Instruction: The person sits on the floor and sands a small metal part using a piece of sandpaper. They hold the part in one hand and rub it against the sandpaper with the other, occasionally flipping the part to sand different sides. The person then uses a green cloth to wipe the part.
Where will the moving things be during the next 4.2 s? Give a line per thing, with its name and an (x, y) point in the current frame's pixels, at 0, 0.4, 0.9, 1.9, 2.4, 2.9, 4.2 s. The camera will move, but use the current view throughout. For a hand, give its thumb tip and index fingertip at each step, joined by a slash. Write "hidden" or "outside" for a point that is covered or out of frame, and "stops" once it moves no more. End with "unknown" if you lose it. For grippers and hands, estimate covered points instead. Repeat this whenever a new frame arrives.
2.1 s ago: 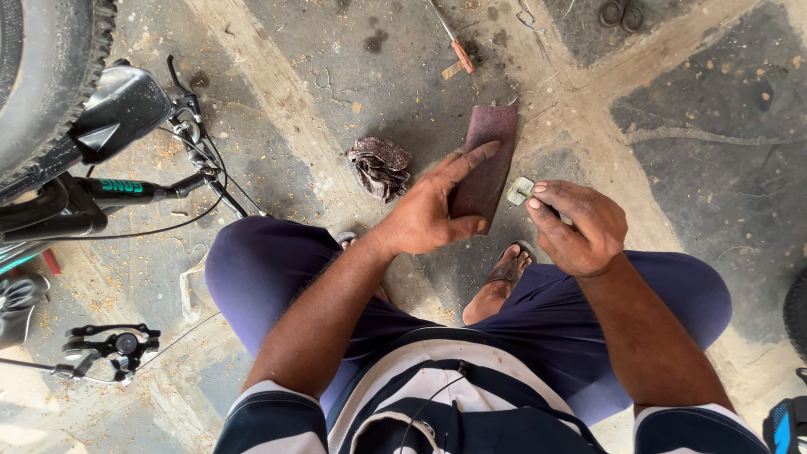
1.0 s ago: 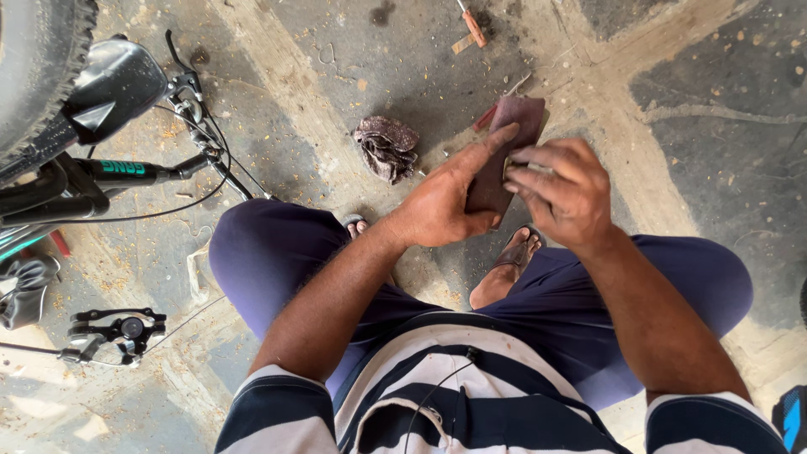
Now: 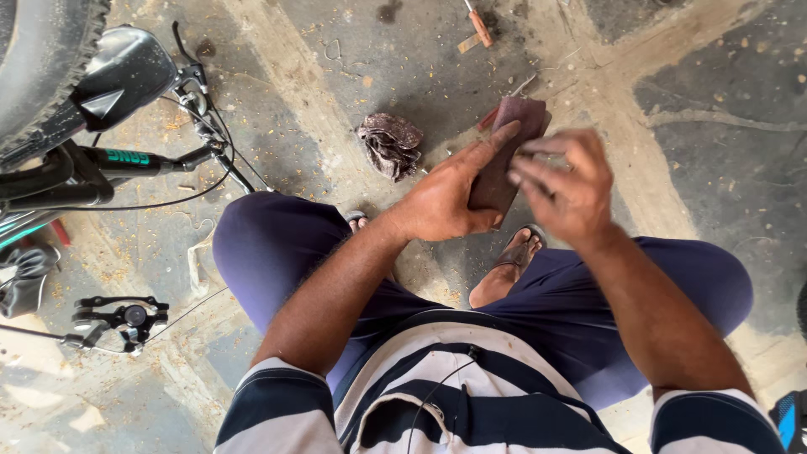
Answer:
maroon sandpaper strip: (507, 161) (506, 161) (504, 162) (405, 59) (385, 51) (410, 54) (486, 114)
small metal brake pad: hidden hidden hidden hidden hidden (509, 154) (514, 123)
left hand: (492, 223)/(509, 119) (492, 223)/(508, 119) (488, 222)/(505, 121) (427, 123)/(369, 11) (412, 99)/(355, 16) (432, 109)/(383, 20) (484, 182)/(481, 71)
right hand: (510, 174)/(515, 163) (517, 180)/(511, 166) (519, 169)/(524, 153) (531, 211)/(501, 206) (386, 126)/(381, 114) (495, 142)/(501, 130) (518, 129)/(527, 119)

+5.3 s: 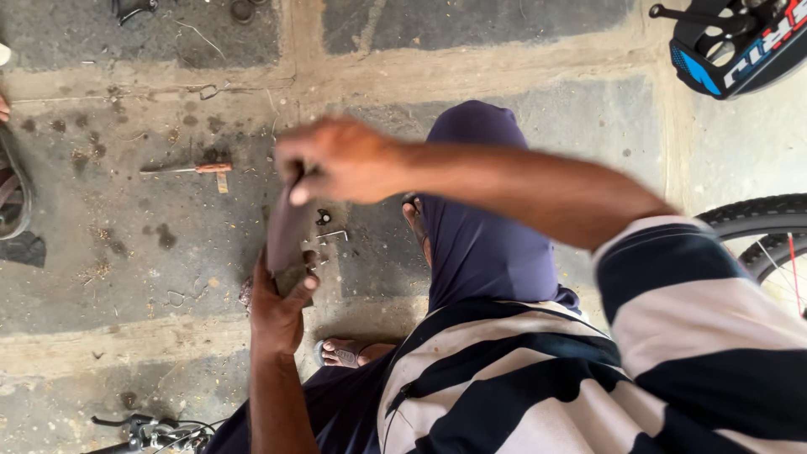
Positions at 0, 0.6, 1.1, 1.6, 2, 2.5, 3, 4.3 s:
maroon sandpaper strip: (289, 224) (667, 76) (652, 56) (336, 215) (311, 262) (295, 250) (286, 256) (253, 275)
flat green backing block: (295, 277) (264, 267) (247, 277) (301, 271) (327, 319) hidden hidden hidden
left hand: (317, 277)/(280, 234) (283, 278)/(256, 251) (226, 297)/(233, 257) (232, 296)/(283, 247) (271, 298)/(312, 265) (285, 285)/(268, 253) (285, 290)/(264, 256) (244, 292)/(260, 269)
right hand: (296, 193)/(296, 181) (682, 63)/(702, 53) (653, 52)/(680, 37) (353, 157)/(350, 140) (305, 221)/(302, 206) (303, 231)/(295, 203) (294, 244)/(302, 236) (284, 294)/(284, 277)

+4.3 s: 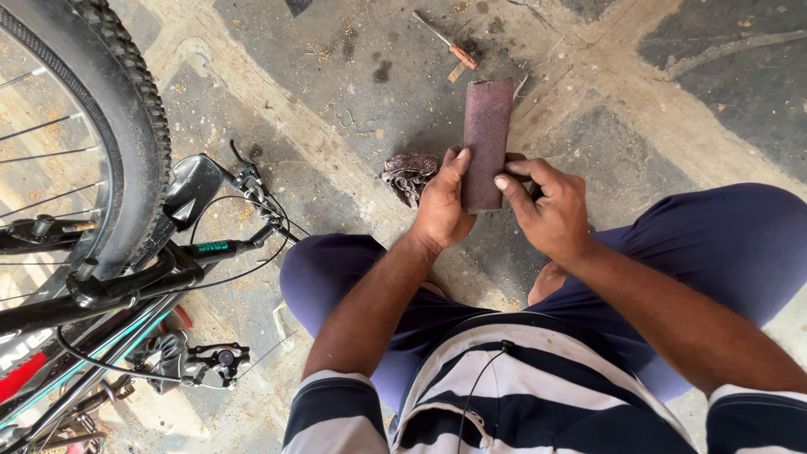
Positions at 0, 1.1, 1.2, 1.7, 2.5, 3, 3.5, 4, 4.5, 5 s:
maroon sandpaper strip: (487, 145) (499, 157) (499, 156) (498, 146) (500, 146) (501, 149) (502, 152) (502, 153) (505, 156) (501, 176)
small metal brake pad: (533, 189) (533, 173) (531, 171) (492, 184) (486, 209) (489, 210) (495, 199) (495, 200) (498, 193) (499, 179)
left hand: (465, 151)/(484, 147) (473, 158)/(492, 160) (475, 158)/(494, 159) (472, 155)/(490, 147) (476, 158)/(497, 152) (474, 159)/(495, 152) (476, 159)/(496, 153) (476, 160)/(494, 155) (479, 159)/(500, 159) (480, 161)/(501, 157)
right hand: (498, 178)/(508, 168) (542, 185)/(533, 160) (538, 183)/(532, 159) (495, 207)/(491, 193) (493, 217)/(491, 207) (499, 217)/(496, 205) (503, 205)/(499, 195) (499, 211)/(501, 200) (497, 204)/(498, 191) (501, 202)/(501, 193)

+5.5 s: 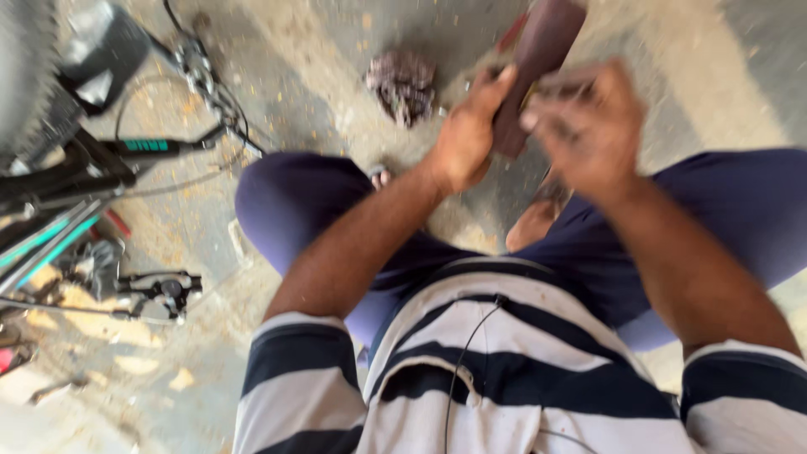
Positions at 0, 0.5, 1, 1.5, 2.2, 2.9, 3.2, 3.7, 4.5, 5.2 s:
maroon sandpaper strip: (537, 69) (533, 70) (518, 63) (530, 68) (542, 86) (539, 94) (529, 92) (523, 92) (532, 98) (530, 99)
small metal brake pad: (532, 96) (536, 99) (535, 130) (550, 105) (624, 60) (611, 76) (574, 92) (593, 91) (549, 108) (540, 120)
left hand: (498, 76)/(520, 77) (501, 68)/(521, 72) (486, 61)/(507, 64) (500, 65)/(516, 76) (511, 72)/(538, 69) (541, 106)/(541, 77) (516, 81)/(533, 78) (501, 63)/(523, 75) (513, 72)/(528, 87) (510, 72)/(524, 88)
right hand: (519, 130)/(528, 119) (525, 134)/(529, 117) (538, 147)/(541, 132) (582, 99)/(564, 85) (649, 72)/(638, 28) (619, 88)/(626, 53) (573, 107)/(575, 82) (610, 102)/(610, 70) (538, 128)/(561, 101) (539, 132)/(549, 106)

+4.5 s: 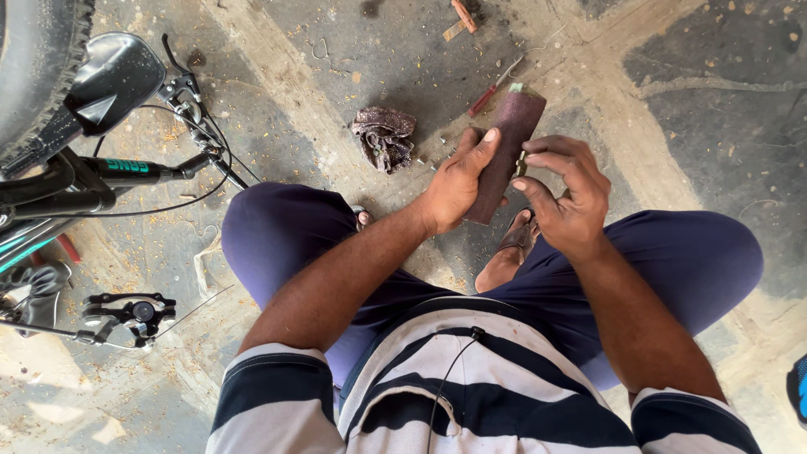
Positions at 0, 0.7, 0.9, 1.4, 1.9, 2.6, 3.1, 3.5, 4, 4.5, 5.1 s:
small metal brake pad: (521, 164) (512, 173) (511, 175) (518, 159) (527, 147) (499, 185) hidden hidden hidden (515, 182) (546, 165)
right hand: (512, 180)/(531, 159) (511, 184)/(521, 162) (510, 183)/(520, 164) (511, 178)/(521, 159) (513, 176)/(523, 156) (505, 188)/(515, 165) (511, 181)/(521, 160) (501, 192)/(508, 170) (498, 191)/(505, 168) (516, 195)/(520, 173) (573, 169)/(558, 139)

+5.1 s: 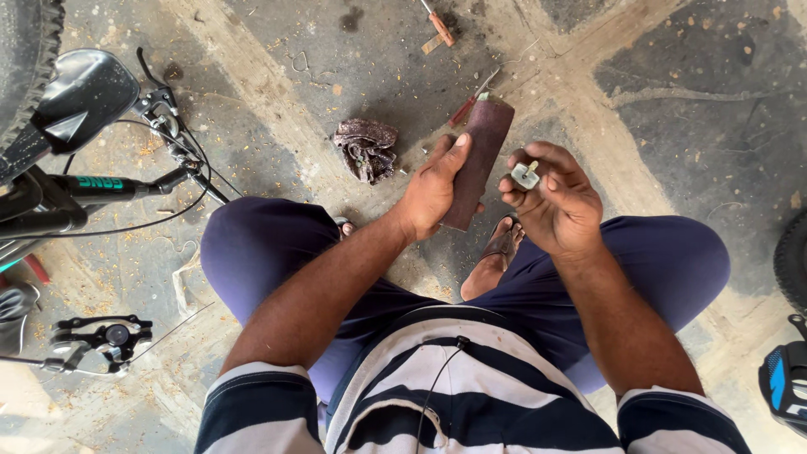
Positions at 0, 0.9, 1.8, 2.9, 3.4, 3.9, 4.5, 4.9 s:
maroon sandpaper strip: (477, 164) (435, 186) (465, 207) (460, 214) (464, 214) stops
small metal brake pad: (525, 175) (525, 153) (527, 153) (506, 183) (506, 176) (522, 166) (522, 167) (516, 166)
left hand: (461, 136)/(477, 151) (458, 175)/(433, 143) (466, 192)/(478, 155) (464, 204)/(483, 174) (481, 202)/(487, 175) (476, 187)/(474, 162) (471, 180)/(468, 153) (474, 186)/(471, 157)
right hand: (550, 179)/(535, 150) (530, 163)/(530, 136) (549, 152)/(544, 152) (507, 183)/(515, 168) (501, 188)/(510, 171) (525, 178)/(530, 152) (530, 173)/(525, 148) (521, 179)/(523, 150)

